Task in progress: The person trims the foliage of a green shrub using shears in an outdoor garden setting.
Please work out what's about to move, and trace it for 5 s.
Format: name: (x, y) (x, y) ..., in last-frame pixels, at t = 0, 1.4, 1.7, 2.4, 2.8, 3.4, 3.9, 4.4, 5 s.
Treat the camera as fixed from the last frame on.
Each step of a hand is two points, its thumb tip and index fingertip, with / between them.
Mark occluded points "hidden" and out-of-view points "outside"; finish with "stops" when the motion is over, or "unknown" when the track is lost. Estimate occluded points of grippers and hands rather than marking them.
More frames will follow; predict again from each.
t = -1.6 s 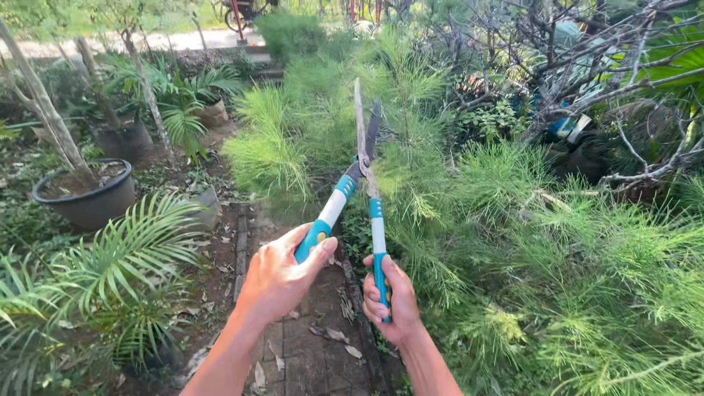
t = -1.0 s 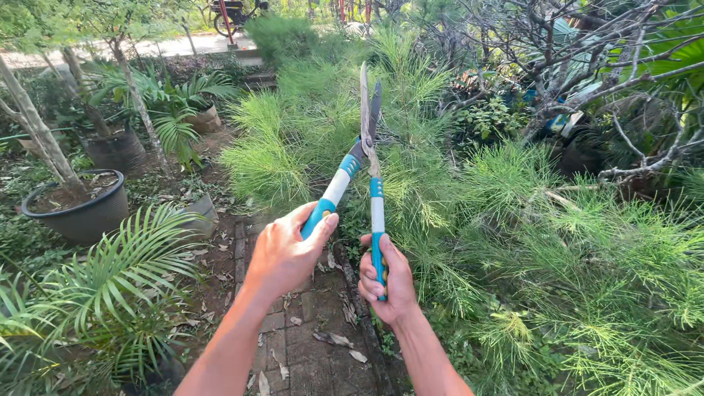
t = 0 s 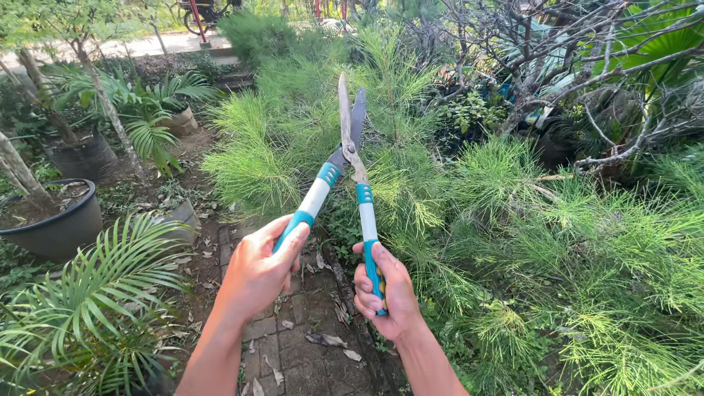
hedge shears with teal and white handles: (350, 151) (344, 154) (338, 168) (346, 153) (327, 157) (331, 138) (348, 172) (351, 140) (338, 216)
left hand: (304, 231)/(313, 226) (277, 248)/(287, 230) (272, 265)/(279, 241) (310, 248)/(313, 237) (262, 246)/(272, 228) (292, 244)/(301, 239) (282, 264)/(289, 243) (317, 229)/(318, 214) (280, 332)/(279, 317)
right hand: (372, 245)/(355, 250) (369, 262)/(351, 268) (365, 277)/(347, 282) (361, 250)/(344, 257) (364, 256)/(348, 264) (356, 241)/(343, 246) (369, 278)/(352, 282) (362, 233)/(344, 238) (362, 333)/(351, 331)

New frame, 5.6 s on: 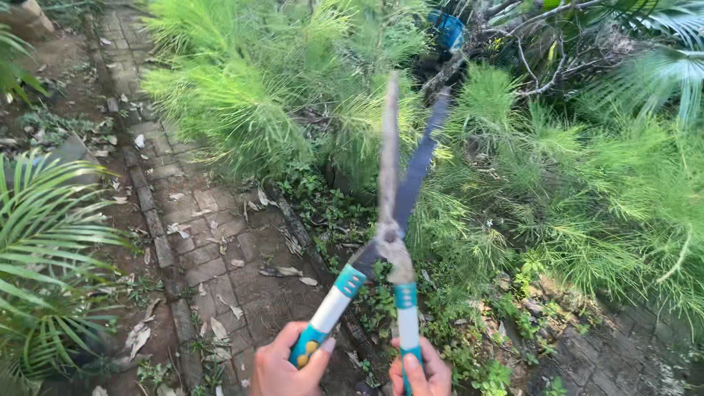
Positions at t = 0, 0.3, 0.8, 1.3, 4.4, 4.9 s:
hedge shears with teal and white handles: (389, 236) (416, 264) (407, 291) (407, 313) (520, 305) (550, 318)
left hand: (329, 342)/(317, 336) (347, 362)/(337, 353) (351, 376)/(339, 373) outside outside outside

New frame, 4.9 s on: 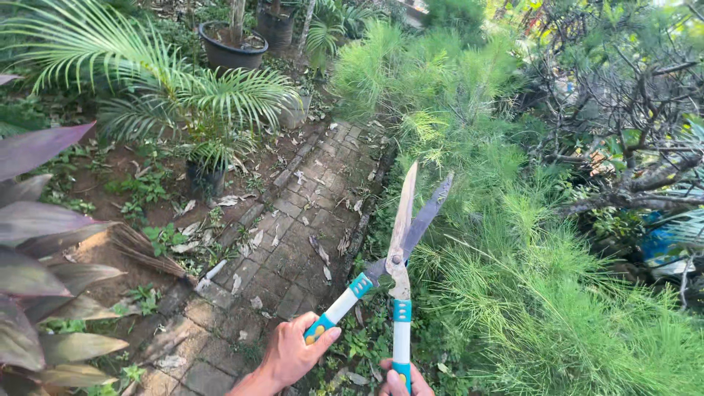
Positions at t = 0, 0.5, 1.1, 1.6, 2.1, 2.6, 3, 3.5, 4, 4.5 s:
hedge shears with teal and white handles: (396, 262) (375, 269) (381, 210) (378, 190) (379, 190) (382, 197) (378, 197) (373, 212) (384, 204) (393, 201)
left hand: (337, 332)/(313, 340) (318, 341)/(296, 352) (338, 273)/(324, 288) (341, 248)/(328, 267) (339, 251)/(327, 269) (339, 254)/(325, 272) (344, 253)/(335, 274) (323, 266)/(309, 283) (335, 256)/(323, 275) (353, 258)/(344, 275)

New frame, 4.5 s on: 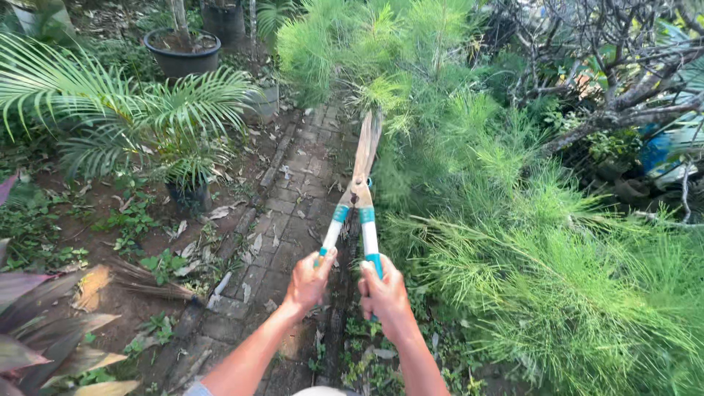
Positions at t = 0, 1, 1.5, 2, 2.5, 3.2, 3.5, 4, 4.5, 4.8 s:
hedge shears with teal and white handles: (359, 184) (356, 145) (350, 141) (347, 142) (338, 138) (346, 178) (355, 166) (347, 158) (370, 137) (370, 124)
left hand: (333, 251)/(328, 270) (356, 214)/(362, 235) (352, 205)/(363, 227) (343, 210)/(351, 233) (338, 207)/(346, 232) (333, 243)/(341, 267) (351, 233)/(360, 256) (334, 223)/(337, 249) (310, 194)/(307, 211) (311, 178)/(309, 194)
right hand: (362, 263)/(365, 270) (375, 215)/(379, 211) (364, 206)/(370, 201) (366, 209)/(371, 205) (353, 210)/(356, 205) (367, 255)/(371, 245) (379, 238)/(381, 228) (371, 233)/(371, 224) (373, 223)/(361, 216) (375, 204)/(361, 199)

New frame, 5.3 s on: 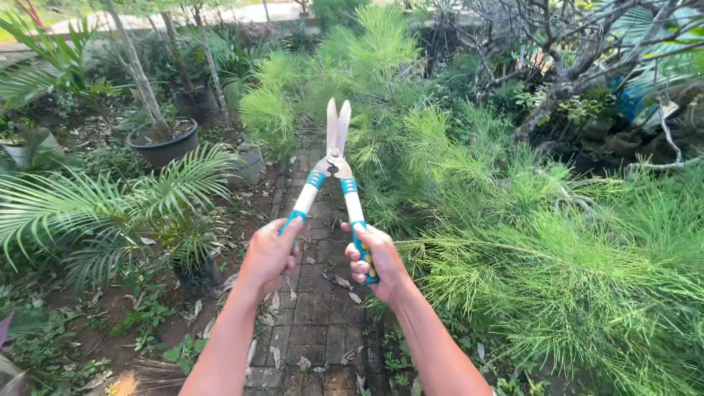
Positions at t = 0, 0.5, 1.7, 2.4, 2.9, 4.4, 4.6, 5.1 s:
hedge shears with teal and white handles: (334, 156) (341, 154) (332, 162) (339, 161) (333, 167) (325, 177) (330, 173) (321, 169)
left hand: (298, 222)/(303, 233) (294, 196)/(300, 208) (264, 208)/(270, 207) (289, 204)/(289, 202) (272, 215)/(273, 209) (262, 226)/(261, 221) (269, 222)/(267, 215) (261, 232)/(258, 222)
right hand: (355, 227)/(343, 226) (359, 217)/(344, 218) (332, 243)/(318, 239) (336, 231)/(323, 228) (337, 244)/(322, 242) (333, 255)/(323, 257) (332, 247)/(321, 248) (327, 249)/(318, 252)

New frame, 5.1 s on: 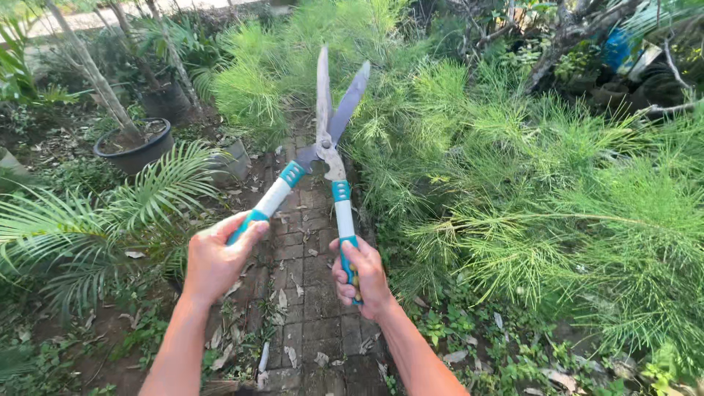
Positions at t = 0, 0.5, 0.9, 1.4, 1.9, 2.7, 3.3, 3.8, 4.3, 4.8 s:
hedge shears with teal and white handles: (326, 145) (363, 197) (361, 187) (363, 182) (356, 210) (347, 228) (331, 209) (320, 170) (313, 192) (318, 172)
left hand: (262, 232)/(257, 220) (301, 279)/(299, 269) (314, 265)/(311, 259) (315, 267)/(312, 259) (301, 286)/(297, 280) (306, 311)/(299, 312) (370, 286)/(384, 301) (366, 233)/(391, 249) (363, 269)/(377, 278) (367, 244)/(392, 251)
right hand: (345, 242)/(334, 247) (378, 301)/(370, 301) (380, 280)/(374, 282) (378, 281)/(372, 280) (371, 305)/(365, 305) (368, 326)/(363, 326) (364, 285)/(387, 283) (349, 223)/(375, 221) (348, 245)/(373, 241) (354, 237)/(373, 232)

